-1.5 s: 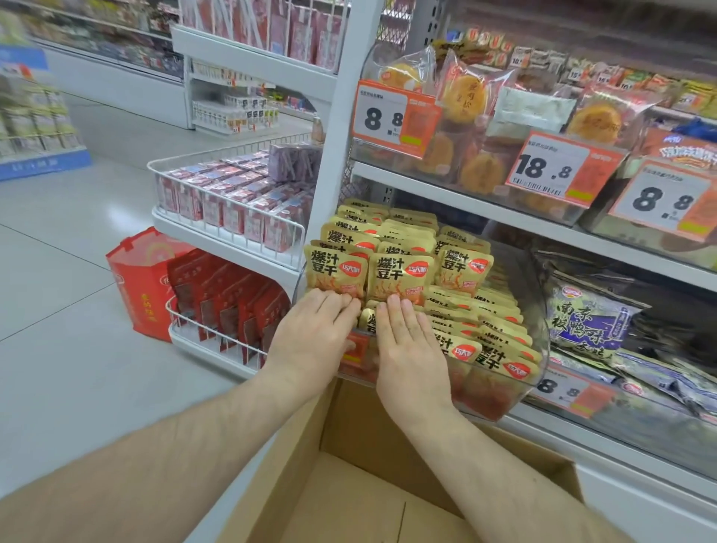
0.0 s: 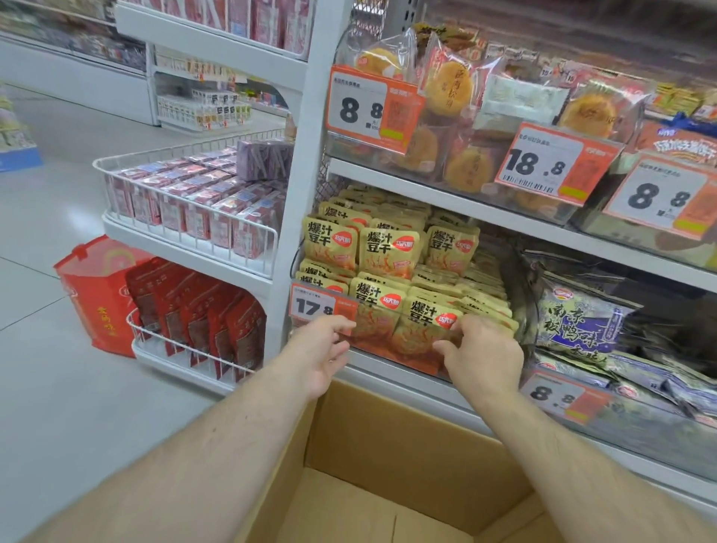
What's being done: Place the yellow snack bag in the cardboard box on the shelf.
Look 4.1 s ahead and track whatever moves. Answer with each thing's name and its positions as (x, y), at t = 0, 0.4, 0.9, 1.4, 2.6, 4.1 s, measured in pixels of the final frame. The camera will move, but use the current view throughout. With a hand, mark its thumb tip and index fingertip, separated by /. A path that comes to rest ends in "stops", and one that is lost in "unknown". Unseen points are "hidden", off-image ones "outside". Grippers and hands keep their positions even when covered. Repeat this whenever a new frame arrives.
left hand: (357, 326)/(345, 319) (355, 326)/(322, 315) (357, 270)/(359, 194) (379, 277)/(402, 214) (395, 283)/(419, 216) (627, 389)/(606, 356)
right hand: (437, 335)/(457, 329) (439, 358)/(452, 345) (400, 239)/(430, 227) (418, 230)/(406, 251) (443, 245)/(444, 232) (581, 305)/(567, 305)

